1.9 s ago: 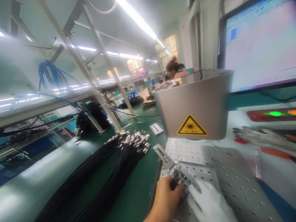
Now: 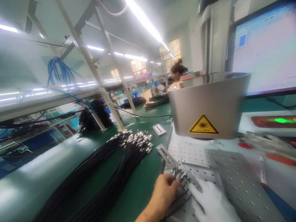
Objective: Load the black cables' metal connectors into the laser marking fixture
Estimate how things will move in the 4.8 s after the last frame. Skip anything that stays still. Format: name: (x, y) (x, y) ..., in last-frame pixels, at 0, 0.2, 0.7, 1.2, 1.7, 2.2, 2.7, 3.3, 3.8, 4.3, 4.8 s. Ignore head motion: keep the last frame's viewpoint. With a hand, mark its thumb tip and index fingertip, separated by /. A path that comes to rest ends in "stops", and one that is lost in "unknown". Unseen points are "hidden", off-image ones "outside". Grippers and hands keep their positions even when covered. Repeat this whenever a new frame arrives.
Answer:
small bunch of black cables with metal connectors: (179, 179) (179, 178) (181, 181) (181, 181) (180, 179) (177, 178) (181, 177) (180, 177) (179, 179) (175, 184) (178, 180)
left hand: (181, 183)/(176, 188) (183, 187)/(177, 186) (176, 190)/(176, 191) (178, 192)/(175, 191) (179, 189)/(174, 191) (172, 181)/(171, 182) (177, 184)/(174, 187) (179, 187)/(176, 186) (178, 186)/(176, 190) (174, 185)/(176, 183) (172, 182)/(175, 181)
right hand: (201, 199)/(191, 186) (202, 198)/(191, 185) (202, 198)/(188, 183) (199, 197)/(188, 181) (200, 196)/(187, 182) (199, 196)/(187, 182) (199, 199)/(186, 182) (201, 196)/(184, 177) (198, 194)/(185, 180) (195, 194)/(183, 180) (198, 195)/(183, 179)

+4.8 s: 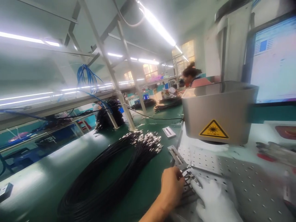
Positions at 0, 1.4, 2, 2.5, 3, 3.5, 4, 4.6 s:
small bunch of black cables with metal connectors: (187, 181) (182, 184) (189, 188) (189, 189) (189, 188) (190, 190) (192, 186) hidden
left hand: (181, 182)/(184, 182) (175, 172)/(177, 168) (180, 182)/(184, 186) (181, 184)/(184, 184) (179, 183)/(185, 185) (179, 185)/(188, 185) (181, 181)/(187, 185) unknown
right hand: (207, 199)/(192, 181) (204, 197)/(187, 175) (201, 195)/(195, 182) (205, 202)/(192, 182) (200, 187)/(192, 181) (196, 181)/(193, 182) (197, 171)/(197, 175) (197, 172)/(195, 174)

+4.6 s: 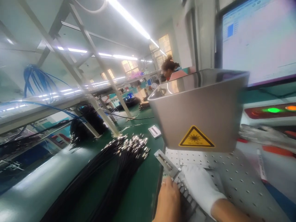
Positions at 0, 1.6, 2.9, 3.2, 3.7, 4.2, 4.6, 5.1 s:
right hand: (187, 173)/(185, 175) (206, 183)/(200, 184) (185, 172)/(189, 176) (185, 173)/(188, 179) (186, 174)/(187, 180) (184, 172)/(187, 179) (183, 176)/(187, 178) unknown

